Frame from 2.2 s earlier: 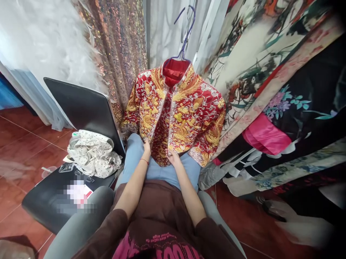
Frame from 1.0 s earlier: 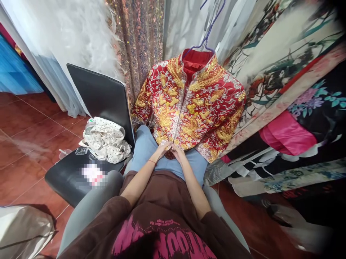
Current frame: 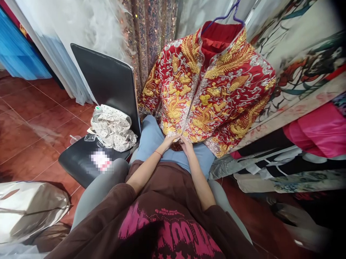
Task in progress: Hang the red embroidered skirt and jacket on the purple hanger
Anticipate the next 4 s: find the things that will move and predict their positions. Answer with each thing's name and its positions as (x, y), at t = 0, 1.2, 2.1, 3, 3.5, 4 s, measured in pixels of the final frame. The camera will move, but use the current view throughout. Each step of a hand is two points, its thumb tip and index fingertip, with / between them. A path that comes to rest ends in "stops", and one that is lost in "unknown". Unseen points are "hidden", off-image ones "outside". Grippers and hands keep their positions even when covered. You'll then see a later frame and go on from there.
right hand: (180, 137)/(182, 134) (177, 136)/(181, 130) (179, 135)/(182, 130) (179, 135)/(181, 129) (182, 133)/(185, 128) (185, 135)/(187, 143)

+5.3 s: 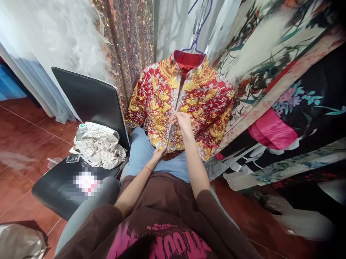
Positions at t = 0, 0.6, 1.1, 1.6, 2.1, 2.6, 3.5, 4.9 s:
red and gold embroidered jacket: (181, 104) (178, 107) (177, 111) (177, 112) (178, 111) stops
left hand: (169, 147)/(166, 149) (170, 124)/(171, 124) (174, 117)/(172, 116) (170, 108)/(166, 104) (159, 69)/(157, 69) (159, 75)/(150, 78) (157, 77)/(148, 78) (159, 74)/(152, 73)
right hand: (172, 110)/(173, 118) (171, 114)/(169, 118) (175, 94)/(173, 97) (178, 82)/(176, 91) (213, 82)/(217, 83) (215, 82)/(223, 92) (214, 82)/(218, 91) (217, 83)/(226, 92)

